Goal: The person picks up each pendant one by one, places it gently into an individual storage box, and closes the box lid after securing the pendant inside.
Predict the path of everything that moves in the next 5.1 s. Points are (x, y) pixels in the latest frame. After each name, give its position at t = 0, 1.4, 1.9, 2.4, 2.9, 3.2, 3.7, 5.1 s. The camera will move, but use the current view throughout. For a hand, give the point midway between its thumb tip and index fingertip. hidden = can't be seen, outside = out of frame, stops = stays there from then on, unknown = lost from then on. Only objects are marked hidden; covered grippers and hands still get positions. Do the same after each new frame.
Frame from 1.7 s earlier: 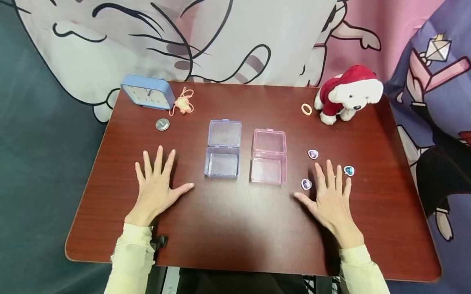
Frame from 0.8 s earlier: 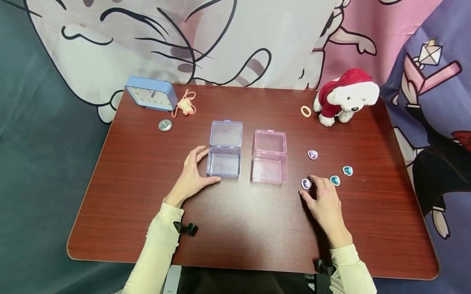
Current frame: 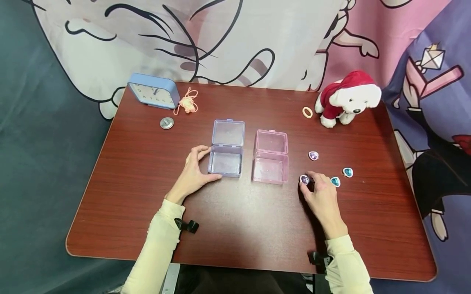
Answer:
purple heart pendant: (304, 179) (242, 154) (219, 158) (218, 161) (218, 167) stops
right hand: (306, 179) (241, 154) (217, 158) (216, 160) (235, 153) (280, 146) (316, 151) (316, 151)

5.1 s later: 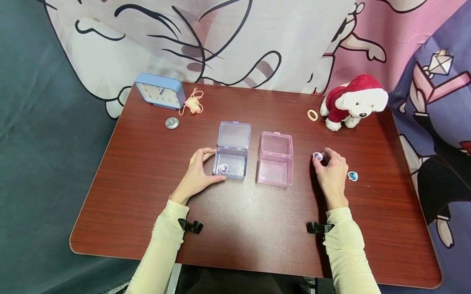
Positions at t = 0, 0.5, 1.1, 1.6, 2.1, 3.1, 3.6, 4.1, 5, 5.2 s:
purple heart pendant: (318, 156) (307, 151) (272, 153) (245, 157) (237, 159) stops
left hand: (218, 165) (218, 165) (218, 164) (218, 164) (218, 164) (219, 164) (219, 162) (261, 174) (267, 171) (267, 170)
right hand: (321, 154) (310, 149) (273, 151) (245, 154) (236, 157) (250, 155) (311, 166) (340, 179) (342, 185) (342, 183)

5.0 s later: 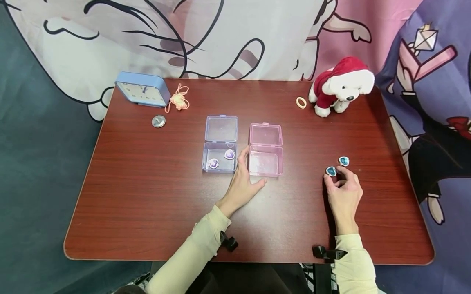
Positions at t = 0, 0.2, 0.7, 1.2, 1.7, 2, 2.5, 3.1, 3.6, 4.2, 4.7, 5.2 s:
teal heart pendant: (331, 171) (331, 171) (321, 166) (298, 158) (267, 155) (259, 155) (255, 157) (259, 160) stops
right hand: (333, 172) (333, 171) (322, 166) (299, 158) (267, 155) (258, 156) (255, 157) (266, 152) (310, 151) (345, 157) stops

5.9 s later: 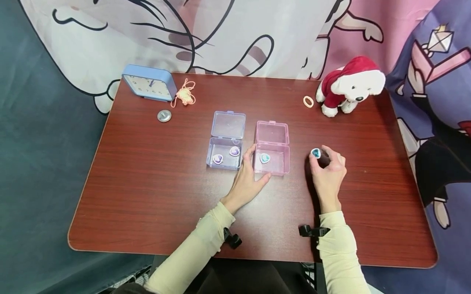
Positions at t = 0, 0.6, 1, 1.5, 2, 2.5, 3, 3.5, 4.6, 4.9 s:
teal heart pendant: (316, 153) (290, 153) (283, 154) (279, 157) stops
right hand: (318, 150) (291, 150) (283, 152) (280, 155) (279, 155) (289, 135) (286, 130) (298, 134) (281, 158) (281, 159)

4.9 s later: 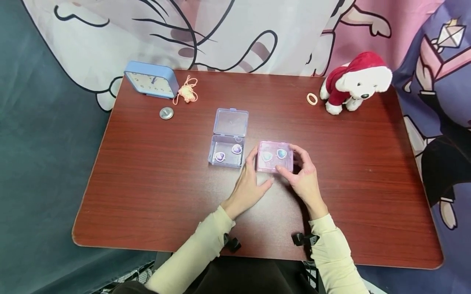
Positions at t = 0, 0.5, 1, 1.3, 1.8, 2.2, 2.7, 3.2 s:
translucent blue lidded box: (228, 140) (228, 140) (228, 141) (229, 141) (228, 141) (228, 141) (227, 148) (227, 151)
left hand: (265, 164) (221, 151) (217, 151) stops
right hand: (284, 157) (284, 157) (284, 158) (283, 156) (260, 125) (245, 112) (239, 123) (229, 150)

